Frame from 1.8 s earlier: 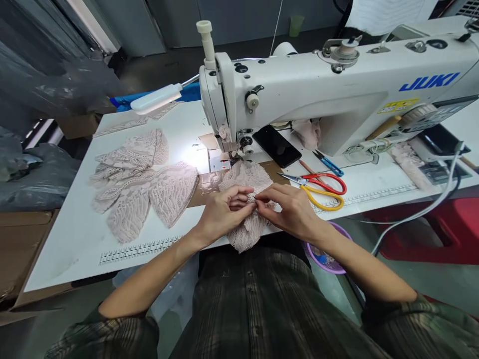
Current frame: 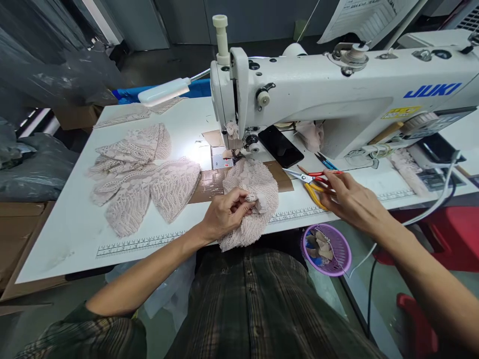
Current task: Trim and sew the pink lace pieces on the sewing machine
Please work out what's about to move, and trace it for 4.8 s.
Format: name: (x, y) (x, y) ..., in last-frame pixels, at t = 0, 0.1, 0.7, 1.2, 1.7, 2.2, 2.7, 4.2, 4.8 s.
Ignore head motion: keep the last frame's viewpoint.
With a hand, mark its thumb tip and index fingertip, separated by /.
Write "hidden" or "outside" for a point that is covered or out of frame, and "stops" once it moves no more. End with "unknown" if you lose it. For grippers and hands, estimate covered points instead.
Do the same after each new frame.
pink lace piece: (250, 202) (250, 202) (250, 200) (249, 199) (250, 200) (249, 200) (249, 200) (240, 199) (242, 199)
scissors with red and yellow handles: (314, 184) (316, 186) (285, 218) (283, 218) (292, 219) (288, 223) (306, 208) (309, 189) (309, 189)
left hand: (255, 206)/(249, 203) (255, 207)/(249, 203) (252, 206)/(249, 202) (251, 206)/(249, 203) (254, 206)/(250, 204) (254, 206)/(249, 205) (258, 210)/(250, 204) (213, 222)/(227, 217) (216, 217)/(220, 219)
right hand: (322, 195)/(318, 174) (318, 198)/(319, 173) (278, 221)/(282, 206) (277, 222)/(279, 205) (273, 228)/(290, 237) (277, 227)/(283, 225) (293, 206)/(300, 196) (228, 207)/(216, 200) (225, 214)/(225, 219)

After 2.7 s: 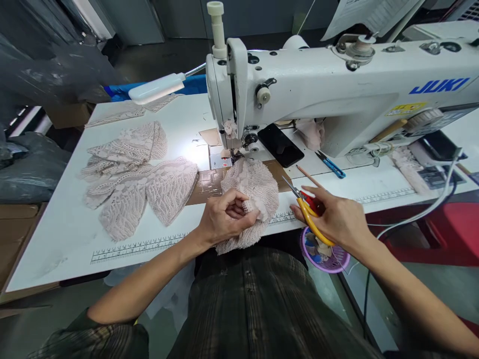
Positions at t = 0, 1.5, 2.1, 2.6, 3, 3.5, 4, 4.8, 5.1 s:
pink lace piece: (249, 201) (239, 202) (242, 201) (241, 200) (239, 200) (237, 199) (234, 201) stops
scissors with red and yellow handles: (307, 208) (311, 189) stops
left hand: (258, 212)/(250, 206) (212, 226)/(226, 221) (215, 220)/(219, 222) (215, 216)/(217, 219) (216, 217)/(217, 219) (215, 214)/(216, 217) (214, 212)/(215, 215) (216, 214)/(214, 219) (219, 220)/(218, 213)
right hand: (293, 207)/(301, 196) (227, 210)/(214, 204) (224, 217)/(225, 222) (227, 212)/(226, 216) (225, 213)/(223, 218) (219, 212)/(218, 213) (226, 206)/(218, 204) (225, 197)/(222, 192) (244, 190)/(239, 184)

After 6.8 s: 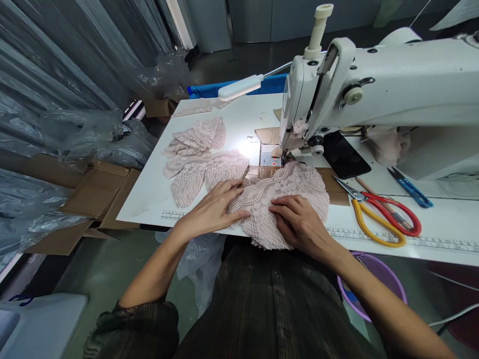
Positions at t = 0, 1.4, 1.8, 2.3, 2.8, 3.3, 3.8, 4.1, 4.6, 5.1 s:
pink lace piece: (275, 201) (267, 200) (268, 198) (263, 202) (278, 202) (276, 202) (274, 203) (277, 204) (282, 203) (282, 204)
scissors with red and yellow handles: (376, 208) (376, 208) (376, 208) (376, 208) (376, 208) (376, 208) (376, 208) (376, 208) (368, 206) (363, 200)
left hand: (248, 213)/(248, 193) (234, 192)/(230, 176) (270, 183)/(260, 183) (274, 191)/(278, 188) (276, 189)/(277, 178) (272, 189)/(278, 179) (275, 191)/(277, 187) (277, 191)/(270, 195) (280, 192)/(273, 192) (281, 193)/(276, 191)
right hand: (277, 219)/(267, 211) (275, 189)/(268, 176) (291, 185)/(281, 179) (275, 191)/(263, 182) (280, 189)/(272, 185) (277, 189)/(275, 189) (276, 186)/(275, 188) (283, 184)/(283, 189) (367, 202)/(366, 189) (365, 212)/(369, 187)

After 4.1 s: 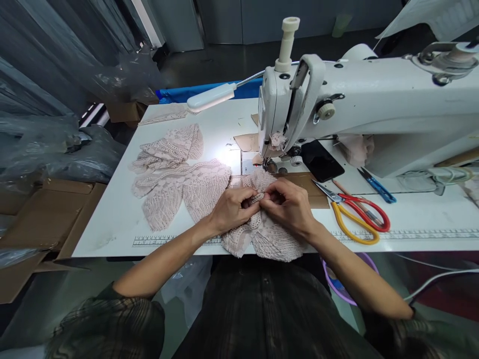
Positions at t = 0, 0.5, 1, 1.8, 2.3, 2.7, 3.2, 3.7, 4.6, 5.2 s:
scissors with red and yellow handles: (351, 208) (347, 208) (342, 203) (301, 216) (308, 222) (312, 224) (303, 222) (306, 228) (303, 229) (328, 213)
left hand: (262, 203)/(256, 208) (265, 204)/(259, 204) (266, 205)/(261, 203) (263, 204)/(265, 199) (268, 205)/(265, 199) (269, 205)/(265, 201) (265, 205)/(268, 198) (266, 206)/(269, 199) (266, 206)/(268, 199) (270, 209)/(267, 197)
right hand: (267, 196)/(268, 201) (347, 208)/(344, 194) (345, 217)/(346, 192) (292, 217)/(297, 207) (285, 228)/(301, 235) (285, 225)/(297, 238) (295, 222)/(303, 216) (288, 228)/(302, 228) (286, 228)/(304, 225) (307, 208)/(315, 210)

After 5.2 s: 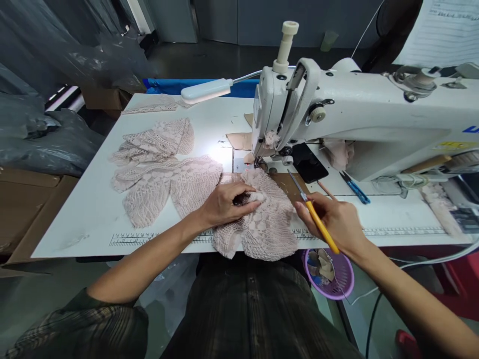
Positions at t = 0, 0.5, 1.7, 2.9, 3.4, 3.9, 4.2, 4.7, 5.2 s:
pink lace piece: (257, 217) (253, 209) (245, 218) (242, 216) (217, 231) (144, 192) (152, 188) stops
pink lace piece: (157, 141) (157, 141) (157, 141) (157, 141) (157, 141) (157, 141) (158, 142) (110, 126) (169, 161)
scissors with red and yellow handles: (313, 211) (342, 215) (339, 206) stops
left hand: (260, 207)/(257, 195) (247, 195)/(252, 174) (240, 203)/(249, 187) (243, 205)/(248, 203) (222, 220)/(223, 208) (141, 158)/(138, 145) (134, 142)/(137, 130) (91, 94)/(99, 106) unknown
right hand: (295, 206)/(302, 209) (337, 220)/(332, 201) (262, 210)/(252, 202) (256, 200)/(254, 205) (254, 219)/(236, 204) (192, 171)/(196, 155) (214, 194)/(205, 182) (231, 196)/(221, 196) (232, 235)/(223, 173)

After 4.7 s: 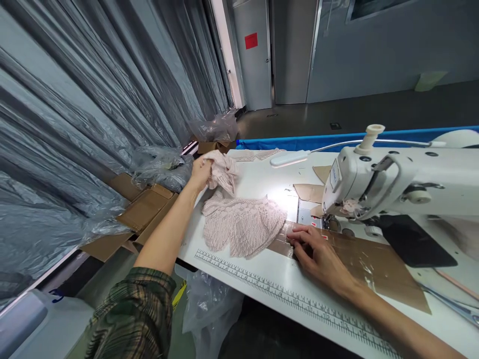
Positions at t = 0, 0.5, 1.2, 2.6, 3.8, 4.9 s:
pink lace piece: (221, 172) (248, 200) (305, 258) (315, 268) (316, 270) (310, 275)
right hand: (297, 246)/(286, 242) (301, 292)/(297, 224) (368, 256)/(360, 243) (351, 257)/(345, 248) (344, 270)/(324, 253) (326, 263)/(323, 235)

